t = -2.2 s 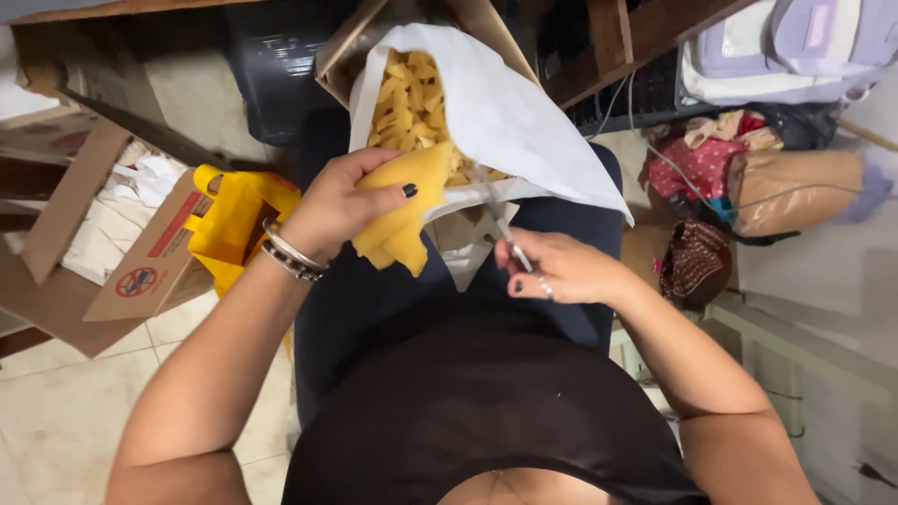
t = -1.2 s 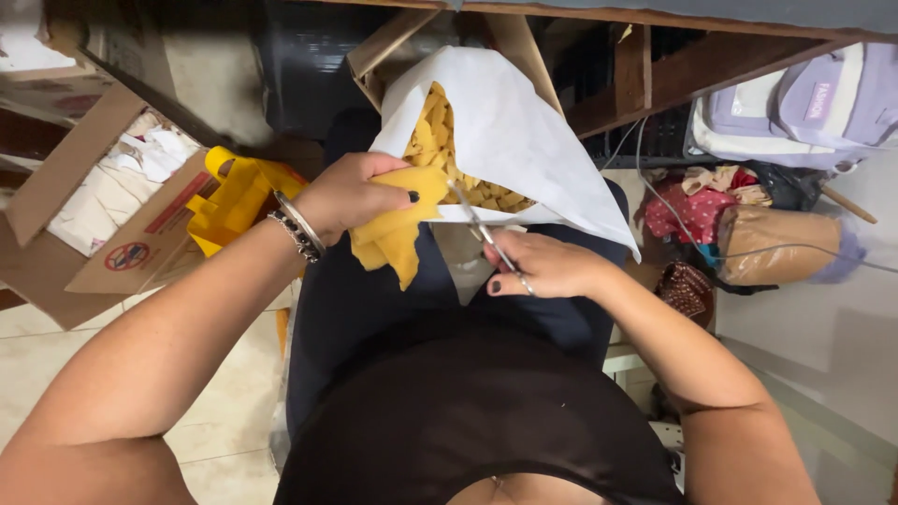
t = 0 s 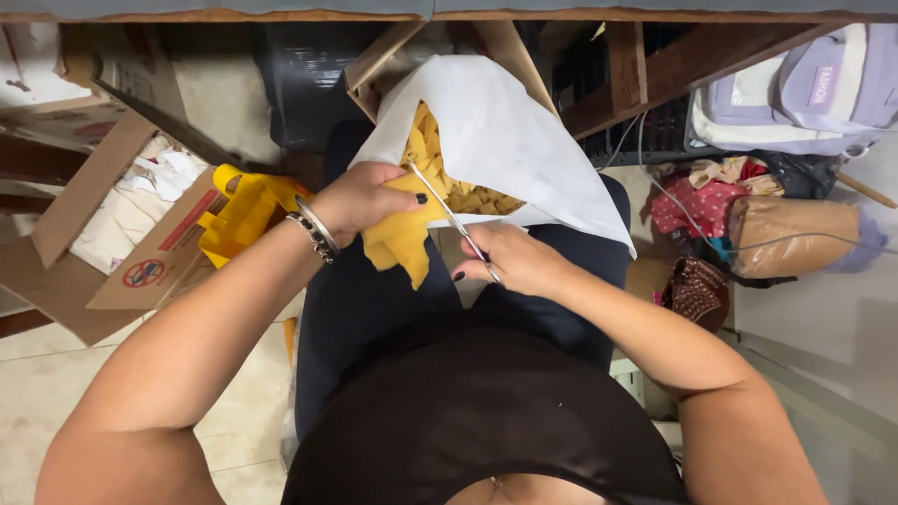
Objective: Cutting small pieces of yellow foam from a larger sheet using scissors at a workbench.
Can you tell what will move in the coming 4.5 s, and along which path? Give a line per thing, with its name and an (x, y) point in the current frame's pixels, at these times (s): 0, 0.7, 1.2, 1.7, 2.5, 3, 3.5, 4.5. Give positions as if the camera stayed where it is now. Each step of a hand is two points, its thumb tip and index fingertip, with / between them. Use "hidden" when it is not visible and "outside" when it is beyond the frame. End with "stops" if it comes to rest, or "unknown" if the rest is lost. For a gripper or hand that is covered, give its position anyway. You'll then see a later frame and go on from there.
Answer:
metal scissors: (457, 226) (463, 240) (454, 218) (570, 184) (563, 183) (496, 149) (482, 164) (457, 236)
long yellow foam strip: (401, 229) (405, 228) (425, 218) (413, 223) (410, 208) (423, 207) (418, 244) (419, 239)
left hand: (421, 201)/(420, 185) (415, 206)/(409, 184) (423, 191)/(411, 180) (422, 190)/(414, 168) (374, 169)/(376, 151) (441, 206)/(411, 158) (407, 262)/(410, 187) (428, 215)/(422, 224)
right hand: (450, 274)/(475, 257) (464, 301)/(475, 271) (447, 265)/(463, 265) (575, 227)/(544, 249) (508, 242)/(514, 230) (448, 227)/(458, 200) (439, 235)/(444, 206) (451, 294)/(479, 270)

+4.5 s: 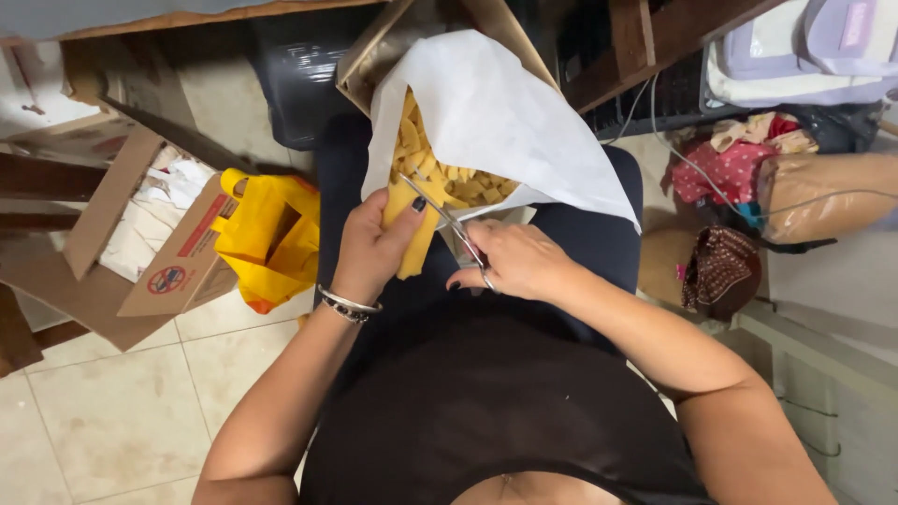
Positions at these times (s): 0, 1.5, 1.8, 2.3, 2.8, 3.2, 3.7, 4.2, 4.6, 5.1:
metal scissors: (452, 222) (453, 221) (458, 220) (453, 215) (455, 226) (466, 225) (470, 128) (443, 161) (493, 148) (606, 104)
long yellow foam strip: (413, 227) (414, 231) (409, 223) (410, 226) (411, 232) (404, 226) (420, 220) (403, 220) (427, 206) (442, 185)
white fabric cover with foam scraps: (484, 129) (484, 129) (484, 129) (484, 129) (484, 129) (484, 129) (468, 121) (472, 120) (470, 122) (459, 112)
left hand: (419, 202)/(415, 212) (432, 202)/(426, 196) (430, 206)/(421, 198) (433, 228)/(420, 204) (430, 231)/(420, 196) (417, 228)/(405, 194) (434, 220)/(433, 175) (416, 231)/(417, 148) (441, 222)/(446, 130) (425, 193)/(460, 113)
right hand: (449, 281)/(478, 255) (460, 282)/(490, 252) (469, 276)/(495, 261) (466, 273)/(494, 252) (469, 291)/(492, 250) (479, 277)/(504, 265) (472, 156)/(472, 129) (447, 205)/(443, 187) (518, 172)/(523, 151) (565, 133)/(583, 138)

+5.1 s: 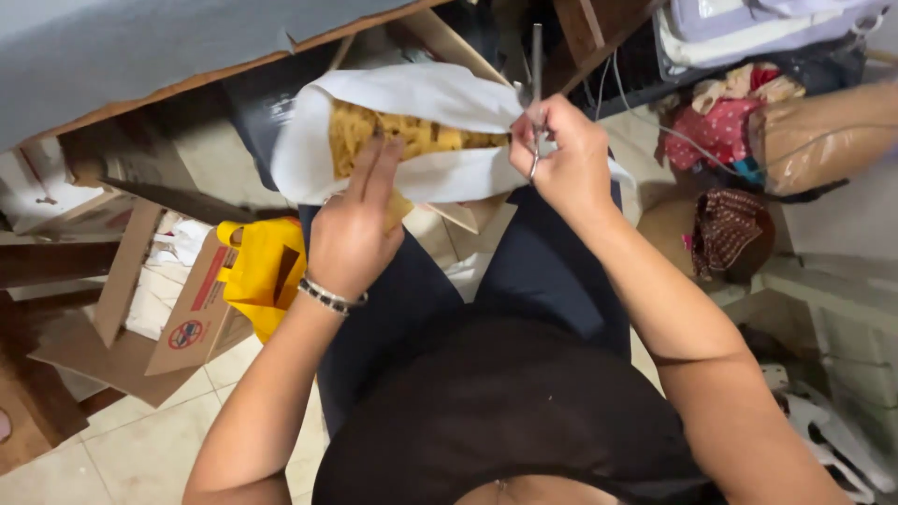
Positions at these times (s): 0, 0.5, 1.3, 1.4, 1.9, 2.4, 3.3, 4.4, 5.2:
metal scissors: (536, 101) (605, 117) (524, 91) (570, 97) (525, 44) (490, 121) (558, 81) (481, 235) outside
long yellow foam strip: (397, 208) (411, 174) (412, 267) (391, 230) hidden hidden hidden (416, 229) outside
white fabric cover with foam scraps: (414, 133) (479, 133) (496, 191) (505, 181) (505, 208) (478, 155) (466, 130) (420, 164) (420, 164)
left hand: (385, 217)/(396, 139) (449, 187)/(462, 192) (461, 297)/(479, 287) (440, 245)/(445, 263) (435, 295)/(472, 280) (434, 149)/(441, 146) (402, 230)/(416, 196) (414, 230)/(400, 196) outside
right hand: (506, 135)/(522, 138) (555, 166)/(573, 166) (525, 79)/(545, 91) (525, 71)/(552, 96) (518, 79)/(541, 72) (467, 147)/(467, 164) (525, 93)/(540, 94) (487, 301)/(505, 260) outside

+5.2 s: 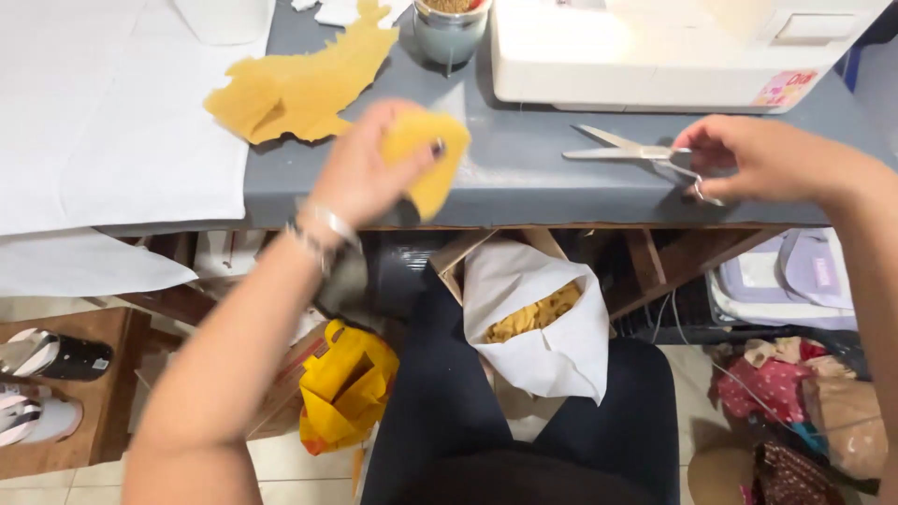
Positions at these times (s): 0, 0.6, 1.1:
long yellow foam strip: (424, 157) (408, 81) (411, 64)
left hand: (438, 150)/(423, 121) outside outside
right hand: (696, 193)/(676, 159) (571, 254)/(573, 201) (465, 247)/(459, 188)

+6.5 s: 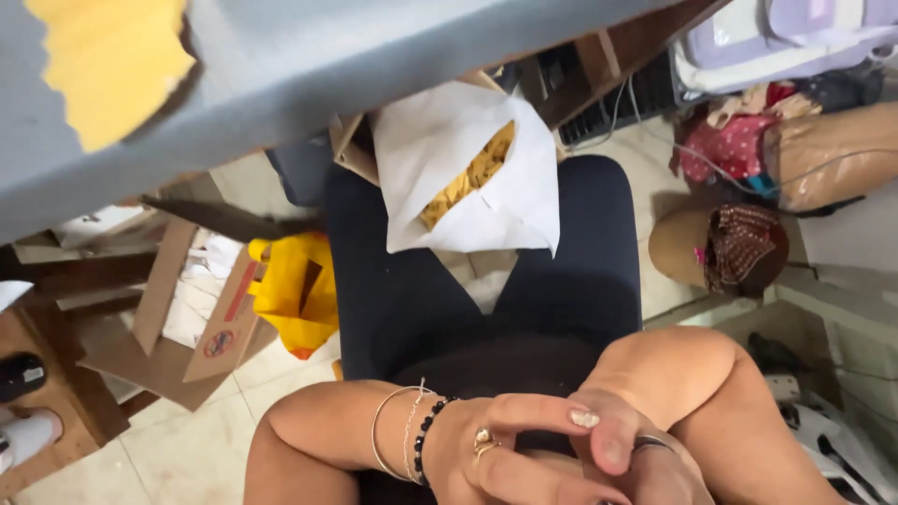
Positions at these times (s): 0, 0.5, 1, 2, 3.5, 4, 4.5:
metal scissors: hidden hidden hidden outside outside outside (613, 84)
white paper tissue: hidden hidden (517, 495) outside outside outside hidden
left hand: (563, 445)/(575, 457) (558, 459)/(566, 502) (493, 504)/outside outside unknown

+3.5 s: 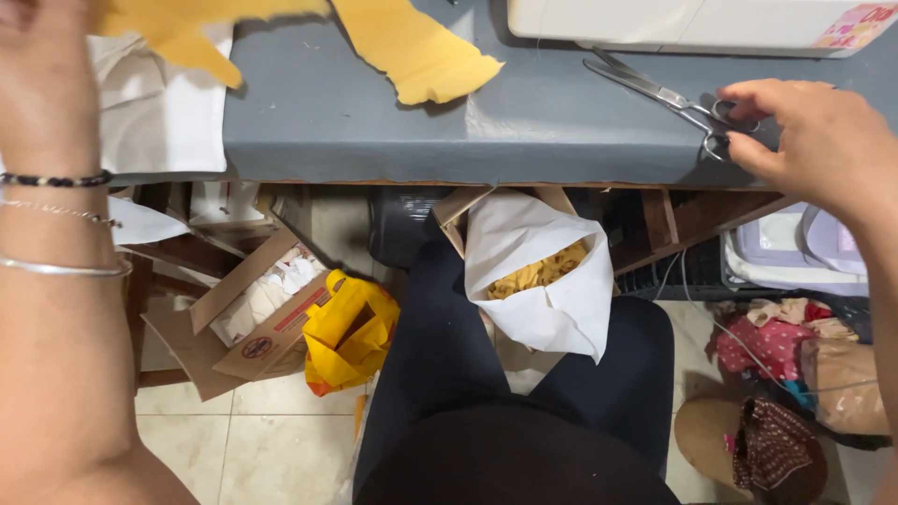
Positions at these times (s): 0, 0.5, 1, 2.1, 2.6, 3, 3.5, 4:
metal scissors: (676, 102) (676, 100) (685, 216) (569, 304) (540, 349) (544, 329) (543, 296) (557, 317)
wide jagged yellow foam sheet: hidden hidden (201, 83) (425, 298) (437, 302) (450, 309) (450, 288) (447, 286)
right hand: (744, 142)/(725, 97) (716, 148)/(716, 96) (642, 310)/(676, 254) (541, 354)/(557, 338) (522, 404)/(543, 371) (524, 378)/(543, 362) (528, 330)/(543, 339) (549, 368)/(562, 361)

